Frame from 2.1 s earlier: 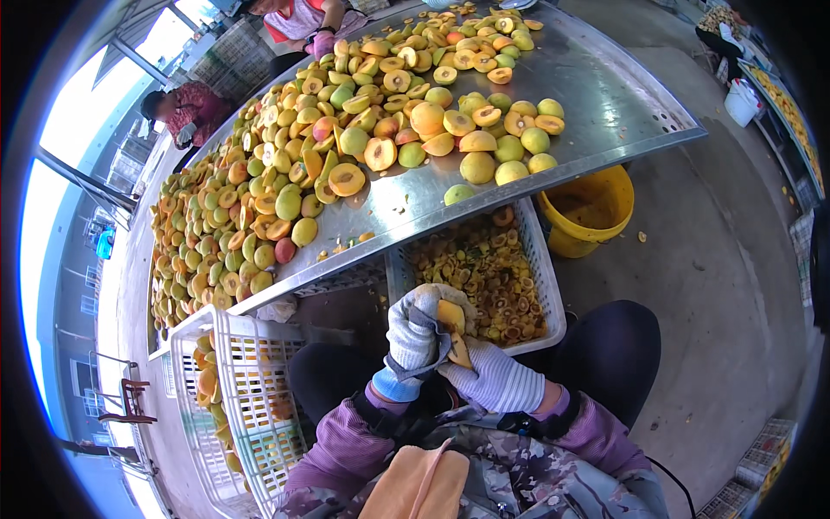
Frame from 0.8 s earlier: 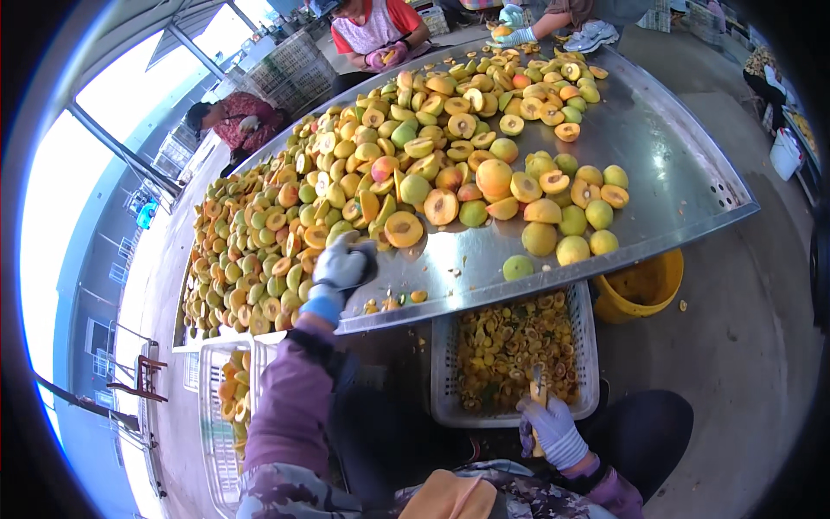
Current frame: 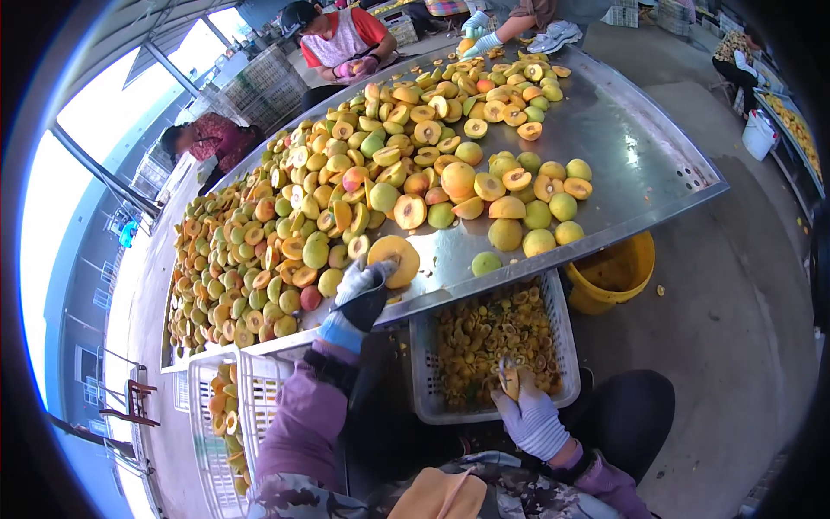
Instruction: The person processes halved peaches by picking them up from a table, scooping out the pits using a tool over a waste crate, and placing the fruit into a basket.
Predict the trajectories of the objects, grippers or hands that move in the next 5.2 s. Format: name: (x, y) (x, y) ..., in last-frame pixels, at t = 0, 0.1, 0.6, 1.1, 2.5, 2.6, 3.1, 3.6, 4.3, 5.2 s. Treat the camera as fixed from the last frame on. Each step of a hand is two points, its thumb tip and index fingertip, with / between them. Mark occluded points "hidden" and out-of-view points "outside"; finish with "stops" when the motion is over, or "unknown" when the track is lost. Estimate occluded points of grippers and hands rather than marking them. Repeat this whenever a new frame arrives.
pitting tool with wooden handle: (510, 381) (498, 382) (476, 393) (473, 403) (486, 400) (495, 397) (520, 392) (549, 367) (481, 397) (474, 407)
large orange peach half: (393, 261) (407, 296) (459, 381) (461, 388) (443, 367) (371, 368) hidden hidden hidden hidden
large orange peach half: (410, 211) (410, 211) (410, 211) (410, 211) (410, 211) (410, 211) (410, 211) (413, 224) (450, 370) (467, 385)
left hand: (395, 269)/(393, 252) (396, 297)/(405, 283) (436, 371)/(454, 358) (427, 369)/(455, 359) (396, 346)/(440, 336) (340, 380)/(354, 338) (298, 276)/(287, 241) (402, 227)/(407, 204) (425, 359)/(452, 343) (441, 376)/(465, 366)
right hand: (497, 395)/(509, 380) (485, 399)/(504, 374) (474, 409)/(492, 393) (469, 417)/(483, 392) (483, 408)/(485, 417) (488, 389)/(487, 399) (506, 409)/(512, 406) (534, 381)/(543, 362) (482, 409)/(494, 395) (467, 423)/(474, 404)

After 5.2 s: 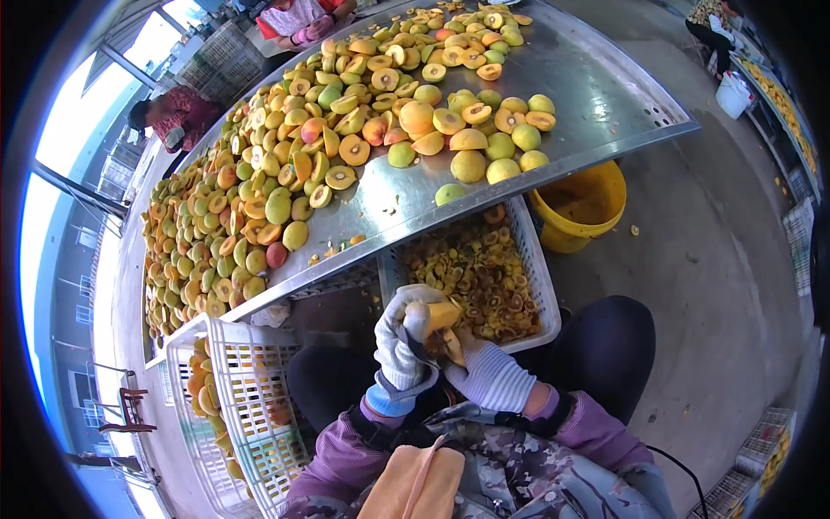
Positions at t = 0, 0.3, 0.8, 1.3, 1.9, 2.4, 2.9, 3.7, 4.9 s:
pitting tool with wooden handle: (453, 346) (452, 352) (451, 357) (470, 330) (495, 317) (451, 333) (448, 338) (446, 364) (521, 312)
large orange peach half: (441, 317) (451, 320) (456, 322) (171, 373) hidden hidden hidden hidden hidden
yellow peach half: (296, 235) (296, 235) (296, 235) (296, 235) (298, 233) (362, 273) (427, 320) (450, 331) hidden
left hand: (412, 306)/(437, 299) (436, 300)/(454, 304) (437, 306)/(472, 307) (182, 356)/(171, 357) (303, 245)/(291, 224) (327, 259)/(366, 248) (434, 312)/(437, 292) (423, 310)/(459, 315) (434, 204)/(462, 194)
right hand: (447, 364)/(452, 344) (439, 370)/(441, 356) (439, 379)/(446, 387) (459, 339)/(456, 348) (482, 331)/(485, 334) (445, 350)/(455, 324) (450, 352)/(462, 333) (432, 382)/(438, 381) (507, 322)/(510, 327)

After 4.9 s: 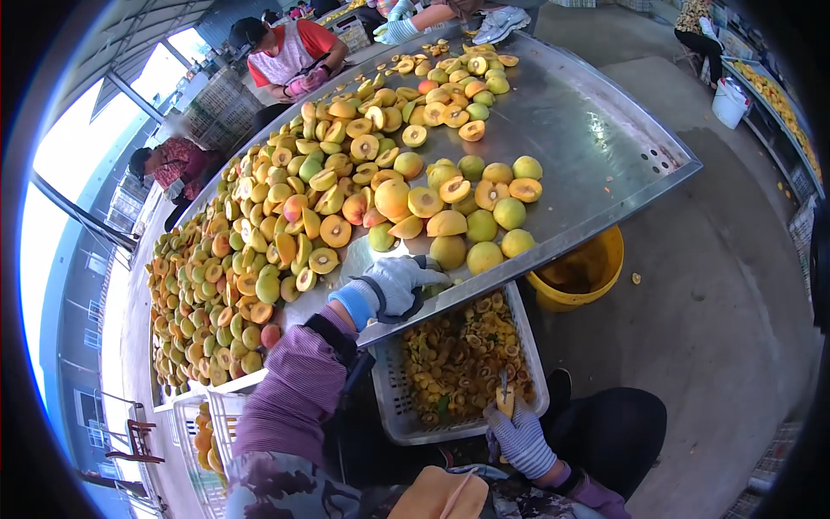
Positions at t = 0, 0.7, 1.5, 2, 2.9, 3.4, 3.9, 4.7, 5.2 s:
pitting tool with wooden handle: (504, 398) (446, 416) (439, 428) (444, 448) (564, 427) (682, 410) (640, 372) (637, 369) (568, 413)
green peach half: (437, 284) (410, 391) (420, 421) (438, 430) hidden hidden hidden hidden hidden
cluster of yellow and green peach halves: (459, 210) (459, 210) (459, 210) (459, 210) (459, 210) (462, 216) (443, 236) (391, 268) (356, 282)
left hand: (416, 291)/(446, 277) (384, 375)/(418, 358) (389, 397)/(438, 396) (438, 399)/(447, 423) (236, 304)/(218, 271) (464, 186)/(461, 163) (419, 211)/(422, 175) (396, 259)/(406, 233) (346, 317)/(363, 307)
right hand: (489, 409)/(493, 412) (442, 428)/(459, 414) (430, 444)/(445, 420) (430, 467)/(434, 470) (539, 451)/(542, 441) (672, 418)/(660, 416) (626, 381)/(619, 384) (626, 386)/(615, 383) (549, 436)/(550, 423)

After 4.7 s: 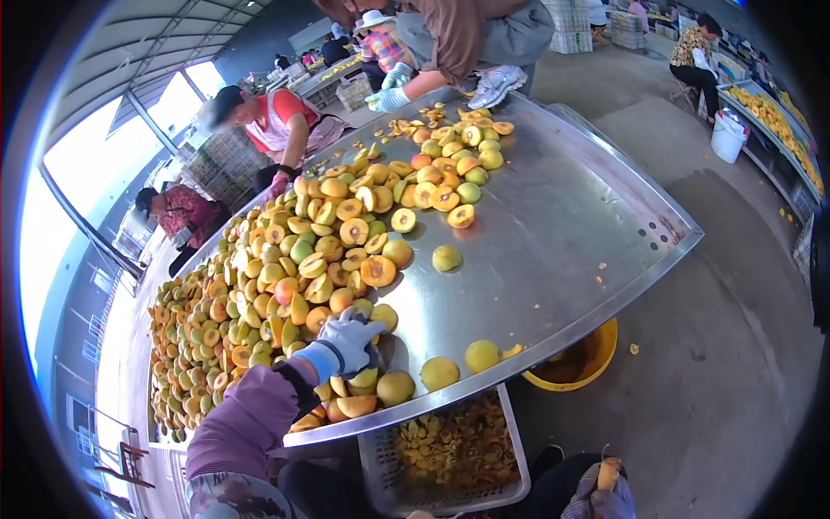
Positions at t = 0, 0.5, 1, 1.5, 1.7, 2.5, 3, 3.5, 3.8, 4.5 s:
pitting tool with wooden handle: (607, 475) (529, 517) (423, 483) (410, 495) (410, 494) (398, 514) outside (445, 495) (441, 489) (406, 499)
cluster of yellow and green peach halves: (373, 363) (336, 378) stops
small orange peach half: hidden (330, 429) (364, 495) (381, 484) (383, 489) (375, 500) (378, 510) (194, 514) hidden hidden
orange peach half: hidden hidden (297, 424) (297, 424) (297, 424) (297, 424) (297, 424) (297, 424) (297, 424) (320, 449)
left hand: (377, 355)/(389, 328) (323, 420)/(341, 408) (354, 489)/(367, 476) (348, 472)/(380, 461) (360, 479)/(389, 465) (367, 498)/(386, 487) (365, 498)/(398, 502) (199, 518)/(193, 512) (236, 470)/(224, 452) (314, 452)/(309, 435)
right hand: (592, 493)/(585, 486) outside (414, 495)/(429, 483) (407, 504)/(418, 494) (412, 504)/(423, 494) outside/(401, 503) outside (436, 490)/(438, 497) (430, 488)/(433, 495) (397, 508)/(409, 497)

